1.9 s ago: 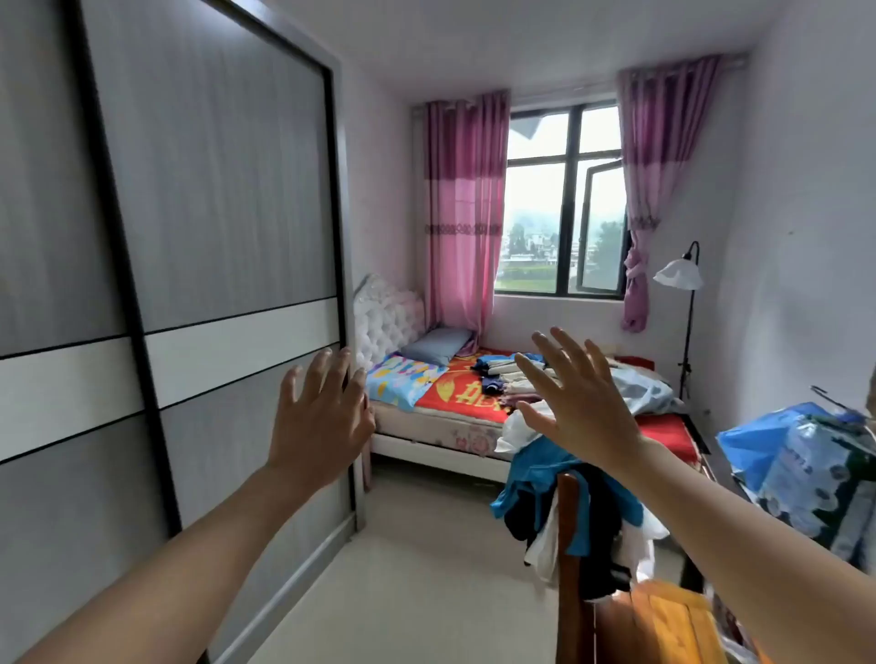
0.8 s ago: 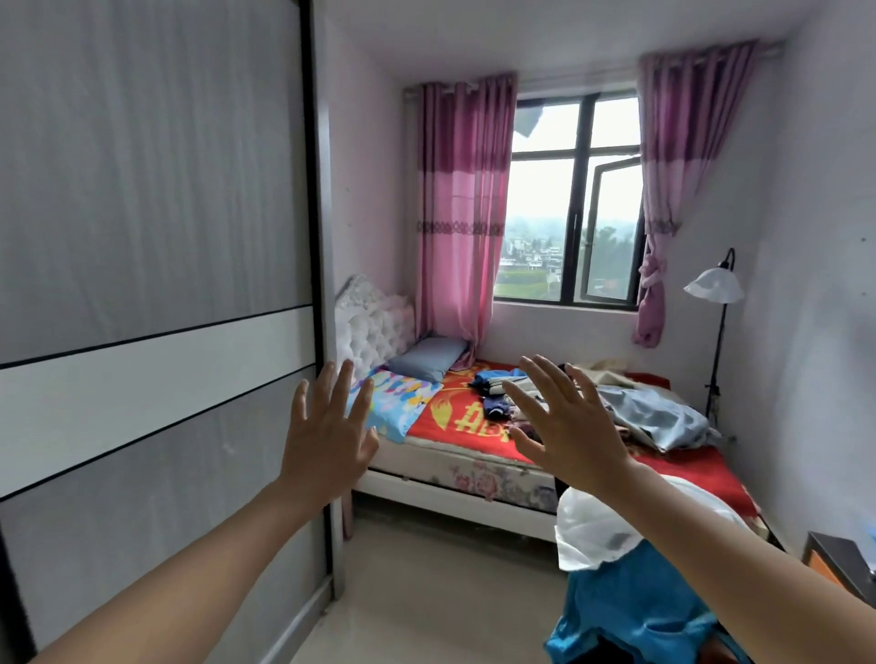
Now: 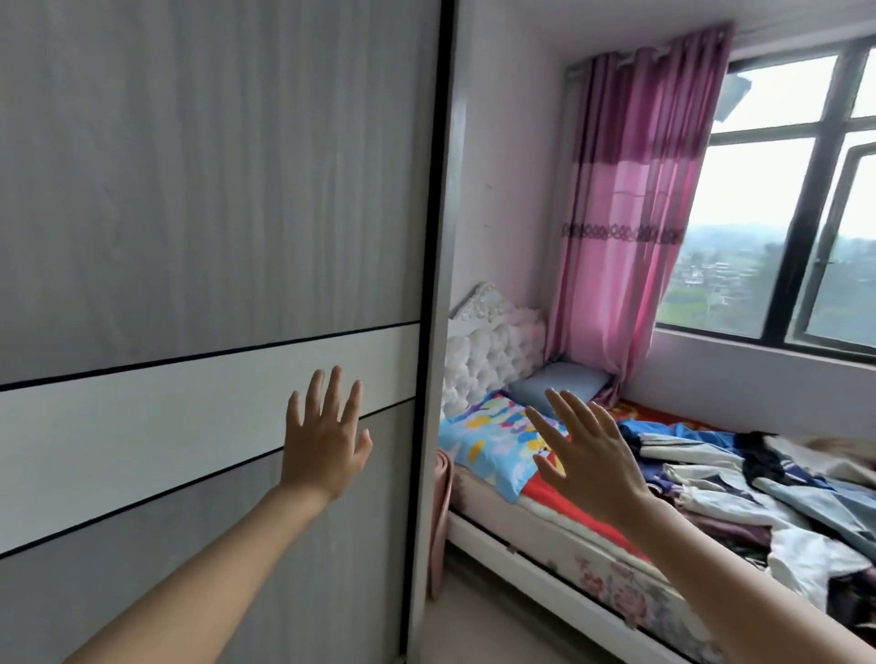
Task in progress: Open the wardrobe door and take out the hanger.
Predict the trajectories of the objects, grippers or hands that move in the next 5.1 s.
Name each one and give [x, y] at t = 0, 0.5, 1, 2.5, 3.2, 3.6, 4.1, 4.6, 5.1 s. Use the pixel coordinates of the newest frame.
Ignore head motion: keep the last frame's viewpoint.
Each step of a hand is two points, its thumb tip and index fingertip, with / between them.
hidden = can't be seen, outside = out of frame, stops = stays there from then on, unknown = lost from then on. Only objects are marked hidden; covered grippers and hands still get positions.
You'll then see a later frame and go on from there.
grey sliding wardrobe door with white stripe: [226, 329] [226, 329] [270, 306] [158, 326] outside outside outside outside hidden
left hand: [364, 434]/[355, 397] [319, 398]/[302, 370] [309, 356]/[298, 323] [154, 383]/[147, 342] outside outside outside [71, 384]/[43, 344] [277, 336]/[256, 329]
right hand: [535, 431]/[536, 405] [424, 417]/[424, 382] [374, 342]/[375, 314] [310, 341]/[308, 312] [155, 383]/[146, 336] [65, 405]/[31, 377] outside [199, 327]/[180, 298] [393, 294]/[396, 286]

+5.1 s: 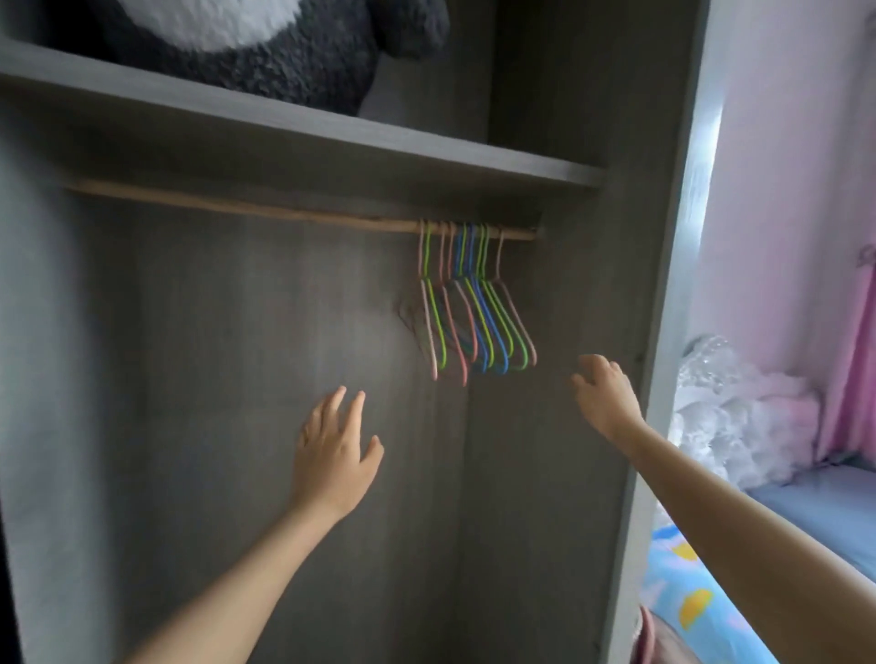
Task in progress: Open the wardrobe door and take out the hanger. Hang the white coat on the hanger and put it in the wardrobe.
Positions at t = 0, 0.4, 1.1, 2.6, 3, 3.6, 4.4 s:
pale pink hanger: [426, 323] [426, 323] [432, 319] outside outside outside outside
left hand: [375, 440]/[358, 419] [434, 412]/[405, 398] [370, 379]/[346, 361] outside outside outside outside
right hand: [576, 376]/[581, 360] [562, 340]/[562, 350] [431, 330]/[441, 321] unknown

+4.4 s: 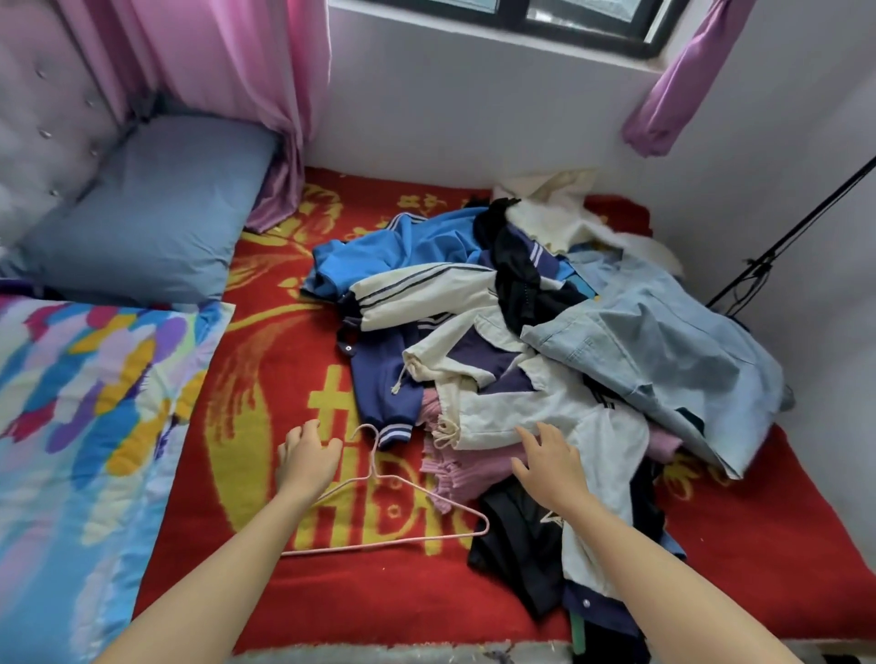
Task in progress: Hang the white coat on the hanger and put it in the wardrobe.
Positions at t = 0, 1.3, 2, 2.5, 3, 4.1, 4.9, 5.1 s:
white coat with navy collar: [506, 383] [506, 383] [506, 391] [439, 459] [418, 503] [443, 469] [455, 454] [458, 451]
black garment: [523, 281] [523, 281] [523, 281] [523, 281] [495, 427] [596, 426] [691, 438] [694, 428]
left hand: [331, 438]/[314, 421] [462, 397]/[446, 382] [507, 490]/[503, 409] [393, 538]/[387, 534] [395, 525]/[397, 520] [467, 484]/[462, 476] [485, 472]/[480, 467] [494, 467]/[490, 462]
right hand: [513, 452]/[518, 419] [564, 408]/[545, 381] [561, 455]/[555, 465] [472, 584]/[465, 592] [503, 508]/[528, 484] [632, 446]/[636, 437] [828, 493]/[837, 498] [689, 464]/[701, 450]

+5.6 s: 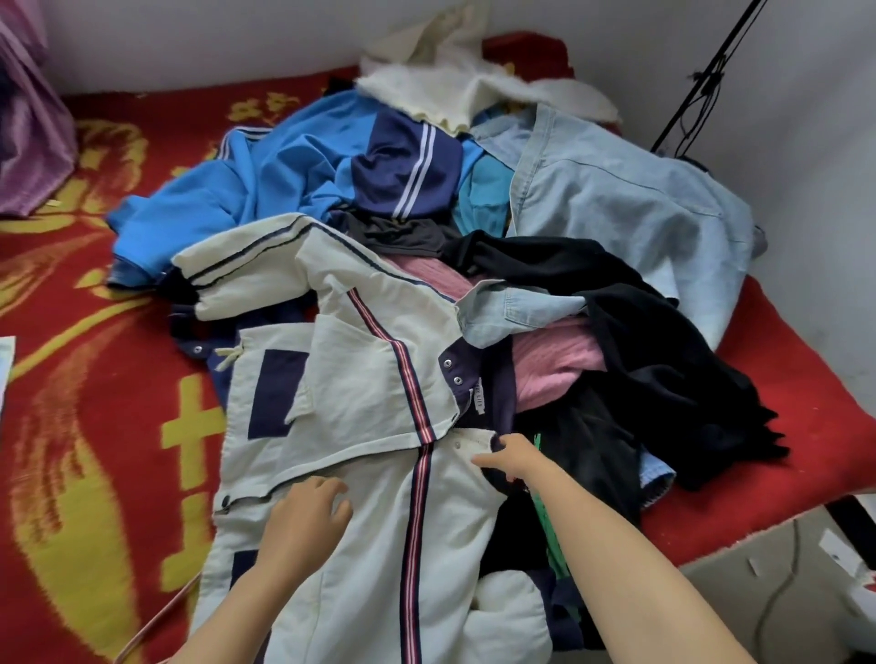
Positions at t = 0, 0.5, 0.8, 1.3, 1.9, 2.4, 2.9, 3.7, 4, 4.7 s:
pale pink hanger: [157, 619] [157, 619] [157, 619] [157, 619] [157, 619] [157, 619] [157, 619] [157, 619] [157, 619] [328, 583]
white coat with navy collar: [370, 445] [277, 563] outside outside outside hidden outside outside outside outside
left hand: [347, 489]/[348, 471] [322, 477]/[336, 461] [317, 616]/[326, 540] outside outside unknown
right hand: [470, 463]/[487, 461] [397, 621]/[408, 615] outside outside outside unknown

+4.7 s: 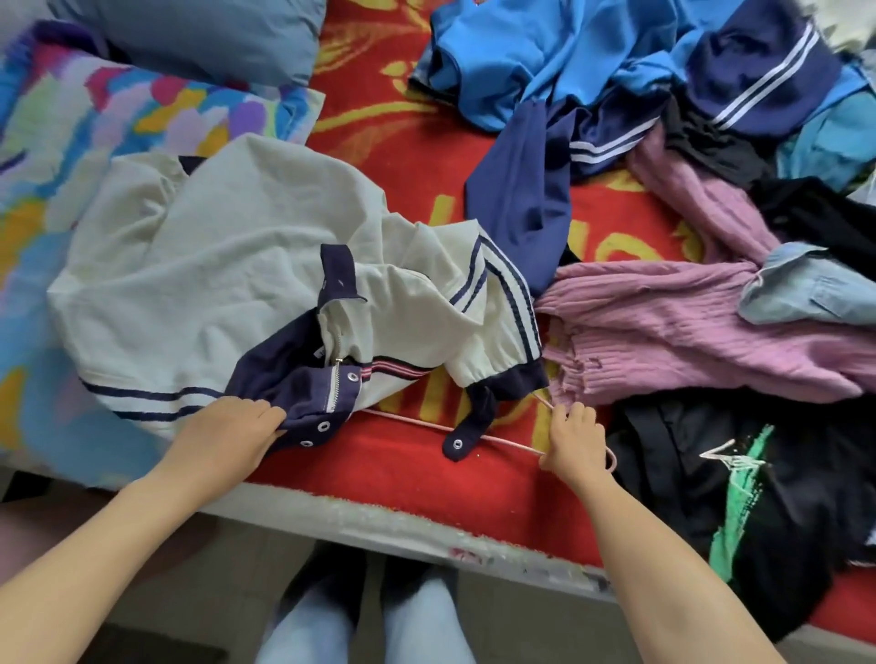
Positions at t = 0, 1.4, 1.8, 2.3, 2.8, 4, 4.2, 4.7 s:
white coat with navy collar: [281, 301] [140, 329] outside outside outside outside outside hidden
left hand: [252, 460]/[249, 448] outside outside unknown
right hand: [550, 480]/[563, 435] [549, 246]/[540, 42] [422, 224]/[478, 135] outside/[382, 123] unknown

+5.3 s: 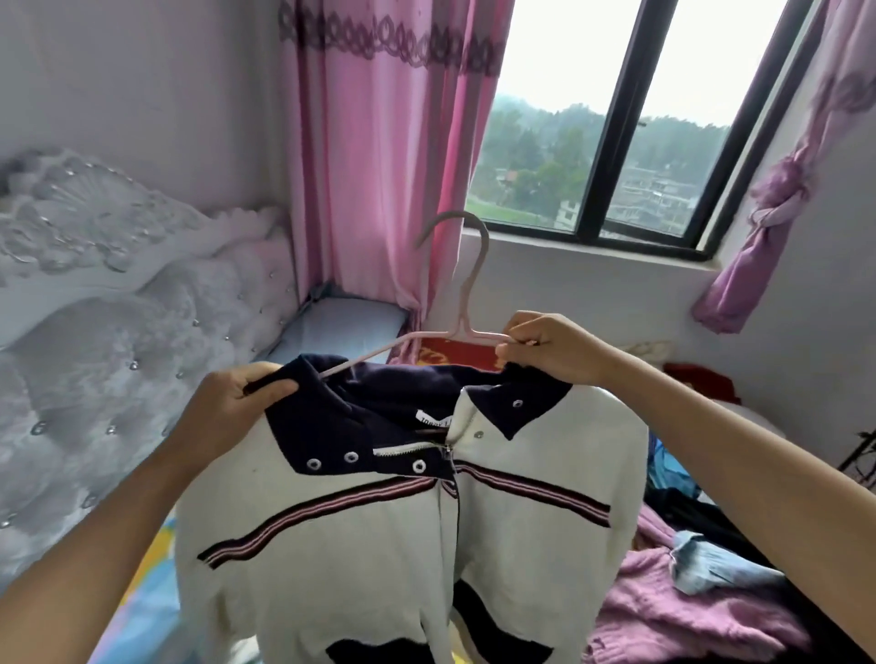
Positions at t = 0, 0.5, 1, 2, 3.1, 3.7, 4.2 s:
pale pink hanger: [458, 342] [478, 308] [454, 338] [485, 370] outside hidden hidden
white coat with navy collar: [418, 527] [415, 501] [387, 512] [394, 523] outside hidden hidden
left hand: [297, 377]/[309, 381] [325, 340]/[324, 331] [329, 348]/[317, 351] [359, 358]/[340, 354] unknown
right hand: [491, 350]/[509, 364] [504, 317]/[515, 348] [522, 381]/[524, 398] [491, 397]/[506, 415] outside unknown

